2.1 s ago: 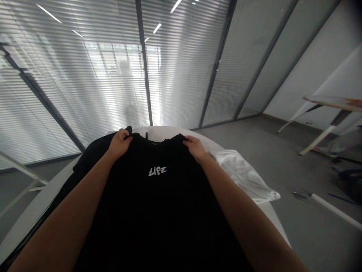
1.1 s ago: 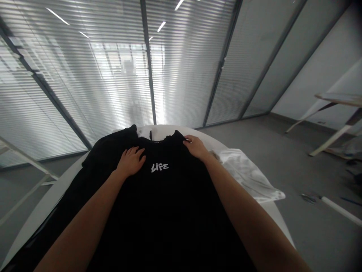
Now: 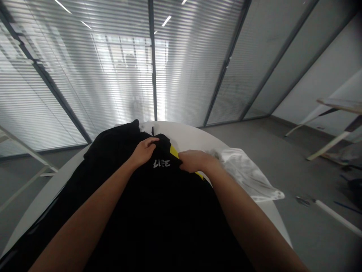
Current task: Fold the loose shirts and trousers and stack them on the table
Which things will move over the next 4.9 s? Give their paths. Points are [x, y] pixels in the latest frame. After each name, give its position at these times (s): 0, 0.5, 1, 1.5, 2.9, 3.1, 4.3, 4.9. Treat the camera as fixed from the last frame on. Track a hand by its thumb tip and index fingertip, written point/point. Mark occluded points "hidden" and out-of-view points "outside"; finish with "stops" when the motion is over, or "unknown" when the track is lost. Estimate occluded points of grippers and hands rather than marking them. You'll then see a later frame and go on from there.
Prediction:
black T-shirt with yellow and white print: [165, 208] [149, 213] [134, 214] [137, 217] [148, 210] [149, 209] [144, 226] [150, 247]
left hand: [154, 145]/[159, 140] [142, 136]/[149, 134] [122, 135]/[129, 134] [119, 139]/[125, 137] [145, 143]/[147, 139] [142, 143]/[143, 138] [142, 172]/[129, 166] [133, 179]/[132, 178]
right hand: [182, 167]/[182, 165] [158, 166]/[160, 167] [136, 188]/[131, 177] [131, 205]/[120, 189] [181, 172]/[173, 170] [175, 164]/[171, 163] unknown

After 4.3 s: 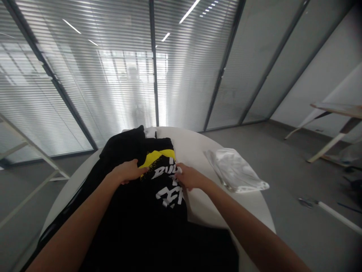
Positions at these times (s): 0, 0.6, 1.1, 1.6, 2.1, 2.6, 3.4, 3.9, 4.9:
black T-shirt with yellow and white print: [152, 213] [157, 227] [168, 218] [166, 221] [167, 213] [168, 209] [161, 216] [157, 215] [162, 218]
left hand: [149, 168]/[137, 164] [142, 174]/[140, 173] [152, 168]/[150, 170] [146, 170]/[147, 171] [145, 166]/[145, 161] [147, 173]/[143, 163] [143, 173]/[142, 162] [140, 167]/[141, 164] [146, 171]/[143, 177]

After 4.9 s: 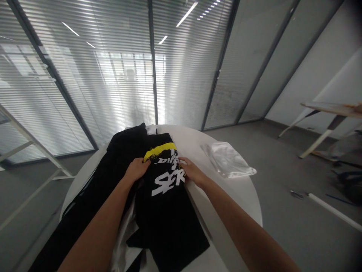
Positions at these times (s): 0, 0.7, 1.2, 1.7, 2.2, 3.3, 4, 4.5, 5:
black T-shirt with yellow and white print: [165, 200] [170, 202] [169, 194] [170, 192] [172, 183] [171, 193] [170, 194] stops
left hand: [150, 161]/[147, 167] [157, 156]/[156, 167] [158, 152]/[155, 153] [157, 147]/[152, 147] [158, 135]/[156, 130] [159, 146]/[159, 145] [158, 145]/[159, 142] [156, 147]/[158, 147] [155, 145]/[152, 148]
right hand: [177, 163]/[177, 159] [188, 160]/[189, 160] [177, 146]/[178, 146] [178, 144]/[178, 144] [186, 132]/[188, 131] [180, 142]/[181, 141] [180, 150]/[177, 144] [179, 149]/[178, 143] [181, 147]/[181, 143]

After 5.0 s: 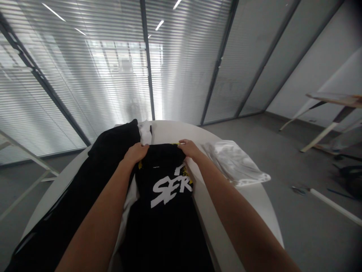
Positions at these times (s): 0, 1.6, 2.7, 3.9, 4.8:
black T-shirt with yellow and white print: [165, 208] [167, 204] [165, 181] [165, 191] [165, 193]
left hand: [147, 145]/[145, 149] [154, 141]/[152, 133] [145, 130]/[146, 130] unknown

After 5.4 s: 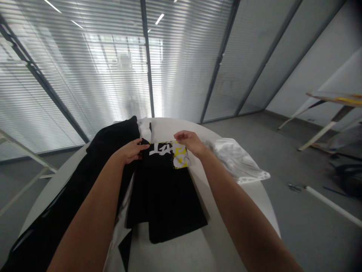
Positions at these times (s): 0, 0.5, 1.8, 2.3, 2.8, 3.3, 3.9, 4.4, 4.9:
left hand: [152, 147]/[149, 144] [159, 158]/[149, 161] [137, 205]/[131, 208] [149, 175]/[143, 177] [143, 168]/[145, 163] [148, 152]/[145, 155] [144, 157]/[143, 158] [148, 149]/[148, 144] [148, 151]/[143, 145]
right hand: [178, 143]/[175, 137] [176, 147]/[172, 144] [157, 173]/[150, 154] [155, 158]/[151, 155] [158, 145]/[153, 144] [160, 142]/[154, 139] [151, 156]/[146, 150] [163, 156]/[155, 152] unknown

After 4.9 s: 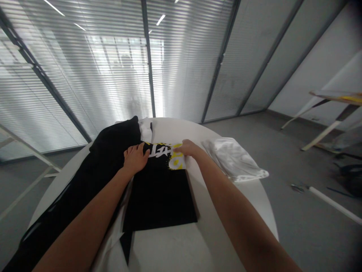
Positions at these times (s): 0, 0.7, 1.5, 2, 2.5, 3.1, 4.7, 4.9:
black T-shirt with yellow and white print: [161, 186] [163, 181] [160, 169] [160, 176] [159, 185] stops
left hand: [148, 150]/[144, 144] [143, 146]/[138, 135] [138, 140]/[138, 134] [127, 157]/[132, 153] [140, 162]/[137, 169] [146, 162]/[139, 168] [136, 159]/[133, 165] [135, 159]/[132, 165]

